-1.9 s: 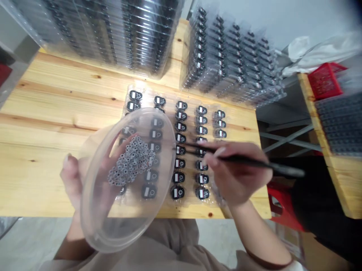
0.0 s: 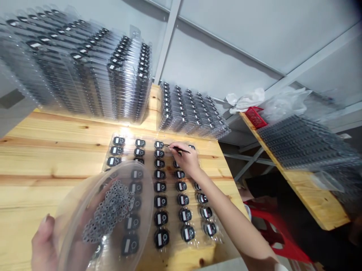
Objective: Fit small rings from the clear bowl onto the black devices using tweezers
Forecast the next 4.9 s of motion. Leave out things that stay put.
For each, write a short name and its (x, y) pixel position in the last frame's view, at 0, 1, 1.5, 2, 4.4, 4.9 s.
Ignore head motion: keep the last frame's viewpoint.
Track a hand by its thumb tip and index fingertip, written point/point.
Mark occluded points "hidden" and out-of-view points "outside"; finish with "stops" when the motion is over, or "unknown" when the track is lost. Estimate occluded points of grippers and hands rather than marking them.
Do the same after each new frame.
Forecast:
clear plastic bowl of small rings: (102, 222) (106, 224) (112, 229) hidden hidden (57, 138)
black tweezers: (178, 149) (177, 151) (169, 239) (159, 238) (159, 156) (159, 158)
left hand: (35, 227)/(88, 189) (39, 221)/(89, 184) (46, 212)/(91, 184) unknown
right hand: (172, 148)/(168, 149) (171, 149)/(167, 151) (161, 236)/(153, 235) (148, 233)/(139, 230) (153, 156)/(149, 156) (153, 156)/(148, 158)

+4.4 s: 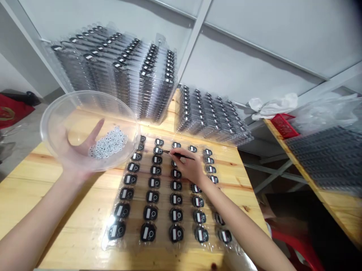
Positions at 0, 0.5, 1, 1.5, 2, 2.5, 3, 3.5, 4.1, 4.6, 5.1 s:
clear plastic bowl of small rings: hidden (96, 131) (99, 132) (100, 133) (102, 132) (102, 133) (103, 133) (103, 133) (105, 132) stops
black tweezers: (179, 155) (178, 157) (182, 153) (178, 144) (178, 144) (178, 142) (177, 143) (177, 144) (177, 145) (176, 148) (176, 149)
right hand: (173, 154)/(169, 154) (172, 155)/(168, 157) (175, 151)/(172, 152) (172, 144)/(169, 145) (171, 143)/(167, 144) (171, 143)/(168, 143) (171, 143)/(167, 145) (171, 144)/(168, 145) (171, 145)/(167, 147) stops

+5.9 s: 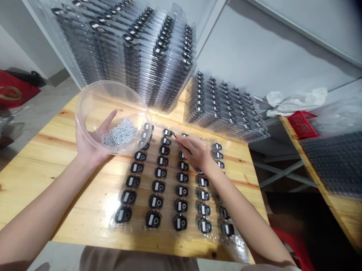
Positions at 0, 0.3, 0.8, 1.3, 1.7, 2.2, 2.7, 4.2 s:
clear plastic bowl of small rings: (114, 118) (115, 119) (124, 126) (127, 127) (127, 128) (129, 130) (131, 130) (125, 127)
black tweezers: (183, 145) (186, 145) (158, 165) (163, 163) (175, 151) (170, 149) (160, 155) (191, 131)
left hand: (77, 109)/(117, 112) (80, 110)/(117, 112) (87, 111)/(121, 113) (88, 110)/(123, 114) (90, 110)/(123, 114) (93, 110)/(125, 114) (94, 112)/(126, 114) (91, 113)/(123, 114)
right hand: (182, 143)/(174, 143) (183, 143)/(175, 143) (152, 164)/(143, 162) (157, 158)/(145, 159) (164, 150)/(156, 151) (155, 149)/(152, 148) (152, 154)/(145, 156) (182, 132)/(183, 131)

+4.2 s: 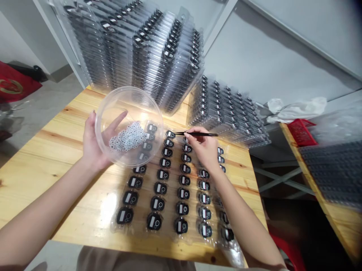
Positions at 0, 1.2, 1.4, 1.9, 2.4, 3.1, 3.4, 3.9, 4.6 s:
clear plastic bowl of small rings: (130, 126) (138, 135) (137, 133) (134, 133) (133, 131) stops
black tweezers: (196, 134) (186, 161) (211, 140) (192, 138) stops
right hand: (186, 135)/(187, 134) (174, 157)/(169, 158) (195, 139)/(196, 138) (184, 137)/(182, 138) stops

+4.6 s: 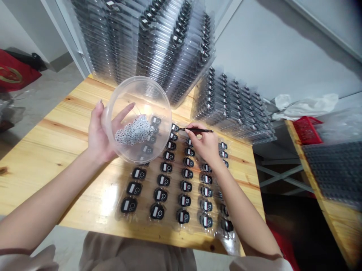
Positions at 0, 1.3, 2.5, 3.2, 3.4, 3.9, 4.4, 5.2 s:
clear plastic bowl of small rings: (139, 120) (144, 125) (142, 123) (131, 110) (123, 103) (114, 96) stops
black tweezers: (196, 130) (180, 147) (177, 143) (200, 112) (196, 110) (182, 111) stops
left hand: (105, 102)/(134, 105) (106, 101)/(137, 107) (105, 100)/(135, 104) (92, 91)/(125, 100) (81, 87)/(116, 95) (71, 87)/(110, 93) (72, 87)/(111, 93) (74, 86)/(113, 94)
right hand: (187, 129)/(185, 129) (169, 145)/(162, 147) (166, 140)/(160, 141) (188, 112)/(194, 109) (185, 110)/(191, 107) (173, 113)/(177, 110) stops

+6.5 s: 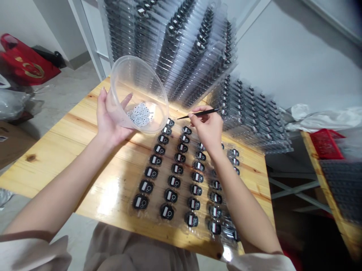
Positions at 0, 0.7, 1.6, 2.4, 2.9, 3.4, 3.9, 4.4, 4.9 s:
clear plastic bowl of small rings: (138, 96) (145, 104) (152, 110) (154, 112) (155, 113) (149, 108) (135, 96) stops
black tweezers: (200, 114) (198, 122) (197, 131) (183, 141) (170, 146) (225, 130) (195, 126) (192, 125) (191, 124)
left hand: (105, 85)/(134, 95) (113, 89)/(138, 98) (116, 90)/(142, 99) (118, 91)/(146, 99) (118, 93)/(146, 100) (115, 90)/(144, 98) (101, 84)/(132, 92) stops
right hand: (191, 114)/(194, 111) (181, 125)/(182, 120) (176, 130)/(180, 125) (171, 139)/(166, 139) (160, 145)/(151, 145) (200, 126)/(204, 126) (185, 126)/(185, 125) (183, 125)/(182, 125) (183, 125)/(181, 124)

